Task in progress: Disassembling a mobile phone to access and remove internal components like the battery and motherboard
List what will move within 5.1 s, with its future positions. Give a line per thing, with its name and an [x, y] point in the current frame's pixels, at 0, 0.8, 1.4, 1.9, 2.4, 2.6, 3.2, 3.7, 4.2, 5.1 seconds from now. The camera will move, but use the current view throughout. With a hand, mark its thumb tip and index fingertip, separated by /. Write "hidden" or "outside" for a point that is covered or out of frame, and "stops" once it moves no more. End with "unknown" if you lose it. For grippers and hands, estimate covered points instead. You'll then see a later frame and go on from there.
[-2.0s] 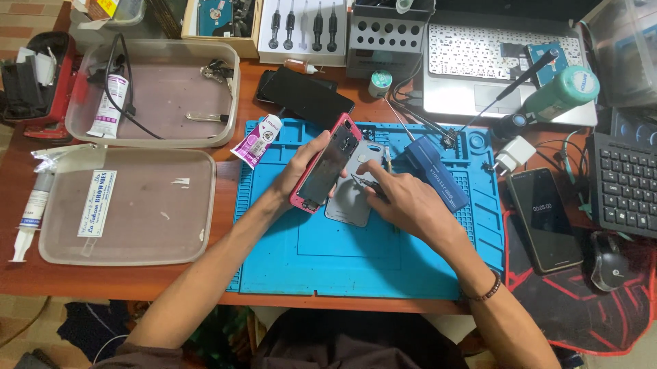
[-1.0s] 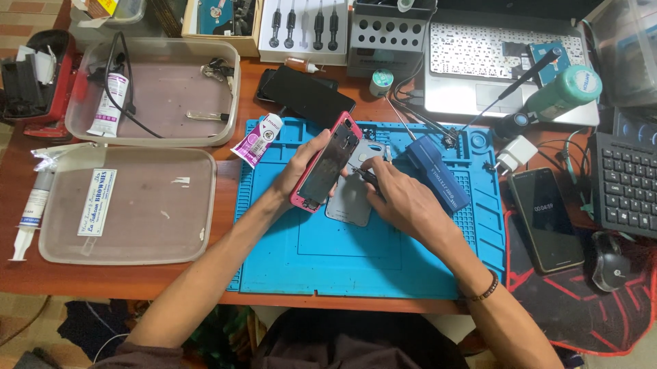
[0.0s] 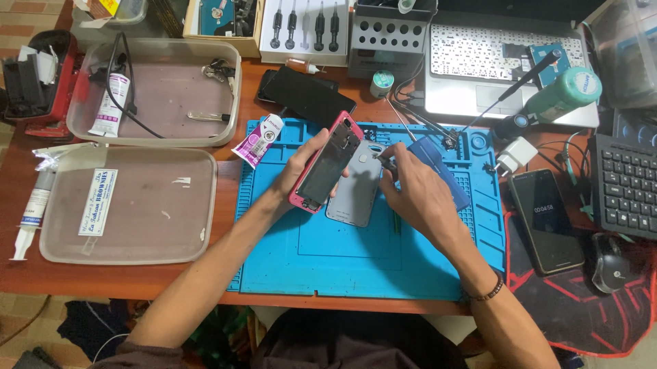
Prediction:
pink-framed phone body: [326, 163] [319, 158] [318, 157] [314, 151] [315, 151] [315, 151] [317, 153] [318, 153] [349, 153] [331, 140]
black precision screwdriver: [387, 164] [368, 181] [364, 180] [364, 178] [363, 177] [363, 178] [363, 178] [364, 177] [374, 201] [374, 201]
left hand: [324, 130]/[354, 147] [304, 123]/[351, 153] [304, 122]/[351, 152] [296, 116]/[347, 137] [297, 117]/[347, 135] [299, 116]/[349, 135] [302, 117]/[351, 137] [300, 118]/[351, 138] [360, 184]/[363, 134] [346, 160]/[325, 113]
right hand: [389, 175]/[386, 156] [368, 195]/[367, 170] [366, 195]/[367, 170] [366, 189]/[369, 165] [368, 189]/[368, 166] [366, 189]/[368, 166] [367, 189]/[368, 168] [367, 188]/[368, 167] [419, 140]/[375, 152] [349, 189]/[351, 167]

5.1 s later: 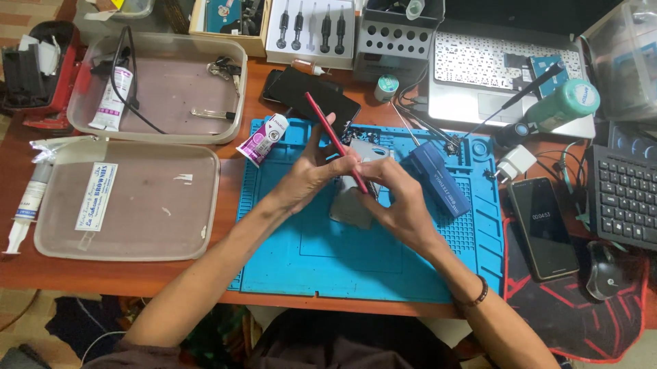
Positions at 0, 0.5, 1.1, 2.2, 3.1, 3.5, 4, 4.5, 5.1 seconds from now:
pink-framed phone body: [337, 142] [340, 143] [346, 144] [346, 143] [348, 145] [364, 155] [369, 154] [364, 153] [325, 117]
black precision screwdriver: [382, 205] [382, 205] [382, 205] [382, 205] [382, 205] [382, 205] [382, 205] [382, 205] [336, 220]
left hand: [351, 163]/[331, 115] [355, 164]/[334, 113] [370, 176]/[333, 109] [366, 164]/[331, 108] [347, 154]/[333, 113] [362, 162]/[354, 115] [381, 186]/[358, 115] [364, 184]/[356, 120] [344, 139]/[310, 80]
right hand: [354, 191]/[356, 170] [350, 198]/[346, 176] [357, 197]/[350, 180] [354, 192]/[347, 175] [359, 189]/[353, 178] [384, 175]/[389, 137] [405, 160]/[400, 132] [398, 159]/[390, 139] [342, 231]/[347, 212]

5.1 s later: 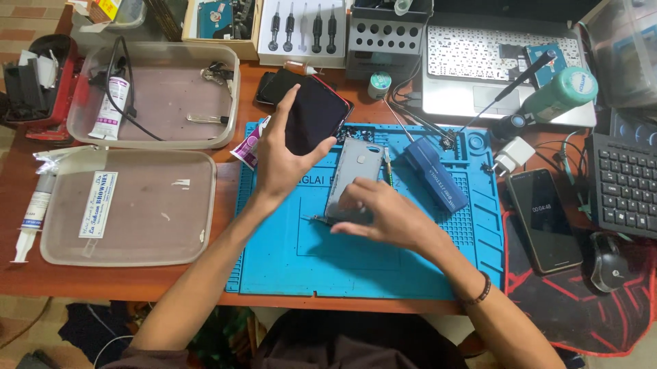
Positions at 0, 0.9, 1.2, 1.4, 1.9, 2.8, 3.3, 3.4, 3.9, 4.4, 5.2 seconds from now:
pink-framed phone body: [314, 117] [318, 118] [317, 119] [319, 120] [321, 120] [322, 122] [331, 131] [338, 137] [341, 149] [353, 163] [351, 165]
black precision screwdriver: [327, 219] [375, 175] [386, 146] [407, 145] [414, 119] [387, 103] stops
left hand: [334, 138]/[297, 80] [338, 139]/[300, 84] [339, 141]/[301, 86] [338, 143]/[302, 88] [340, 146]/[304, 90] [341, 148]/[307, 89] [349, 159]/[321, 94] [351, 170]/[331, 105] [351, 180]/[346, 111] [353, 190]/[357, 132] [348, 186]/[358, 137]
right hand: [337, 230]/[342, 210] [353, 185]/[354, 179] [383, 160]/[381, 141] [395, 144]/[406, 131] [397, 120]/[394, 111] [388, 110]/[394, 111] [369, 143]/[360, 127] [373, 142]/[358, 123] [373, 152]/[356, 136] [379, 142]/[358, 137] [379, 142]/[371, 161]

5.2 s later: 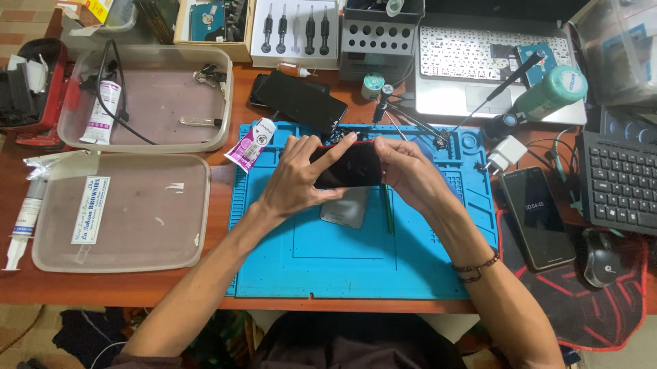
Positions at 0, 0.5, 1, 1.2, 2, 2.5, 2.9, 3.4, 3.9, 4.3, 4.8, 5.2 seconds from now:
pink-framed phone body: [347, 165] [349, 182] [350, 186] [352, 186] [351, 119] [315, 133] [320, 128] [331, 141] [349, 150] [356, 152] [360, 153] [350, 185]
left hand: [345, 187]/[354, 137] [344, 207]/[364, 153] [345, 212]/[366, 158] [346, 210]/[367, 160] [331, 147]/[305, 90] [334, 159]/[293, 98] [333, 158]/[293, 94] [347, 179]/[311, 100] [362, 192]/[338, 108] [358, 189]/[339, 115] [358, 190]/[340, 118] [322, 223]/[365, 144]
right hand: [375, 142]/[367, 161] [381, 162]/[361, 170] [383, 172]/[361, 176] [386, 174]/[368, 177] [385, 140]/[377, 128] [326, 188]/[324, 152] [335, 179]/[327, 144] [350, 165]/[348, 134] [364, 161]/[369, 110] [379, 154]/[378, 117] [389, 144]/[377, 122] [429, 123]/[414, 105]

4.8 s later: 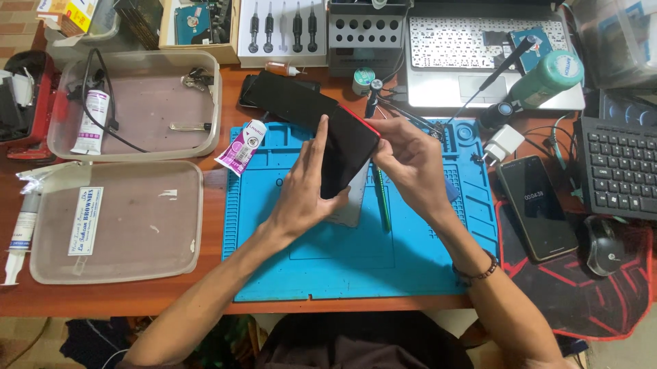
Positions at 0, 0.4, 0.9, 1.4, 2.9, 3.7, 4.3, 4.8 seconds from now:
pink-framed phone body: [348, 151] [338, 185] [332, 203] [332, 206] [322, 160] [325, 164] [325, 168] [328, 169]
black precision screwdriver: [372, 99] [372, 99] [372, 99] [372, 99] [373, 124] [362, 156] [365, 160] [371, 158]
left hand: [349, 189]/[327, 116] [310, 226]/[353, 142] [283, 241]/[370, 198] [283, 246]/[370, 210] [327, 161]/[331, 132] [330, 164]/[327, 128] [338, 172]/[333, 128] [335, 174]/[337, 134]
right hand: [377, 141]/[364, 118] [415, 117]/[399, 99] [410, 117]/[390, 110] [408, 120]/[390, 112] [376, 141]/[378, 120] [348, 162]/[350, 147] [355, 159]/[362, 167] [356, 159]/[370, 164]

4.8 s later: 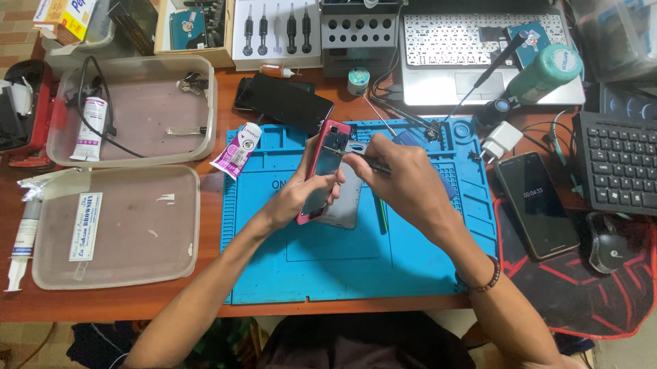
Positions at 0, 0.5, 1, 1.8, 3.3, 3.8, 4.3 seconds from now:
pink-framed phone body: [323, 171] [323, 172] [326, 174] [324, 172] [294, 149] stops
black precision screwdriver: [365, 160] [363, 161] [355, 161] [359, 166] [364, 184] [354, 170] [354, 156]
left hand: [330, 177]/[332, 135] [328, 173]/[333, 135] [336, 180]/[339, 138] [335, 179]/[338, 136] [301, 148]/[297, 118] [299, 141]/[314, 133] [295, 141]/[308, 128]
right hand: [350, 161]/[365, 166] [350, 161]/[364, 164] [363, 153]/[367, 175] [356, 178]/[366, 144] [358, 185]/[340, 170] [352, 178]/[347, 160] [350, 163]/[348, 149]

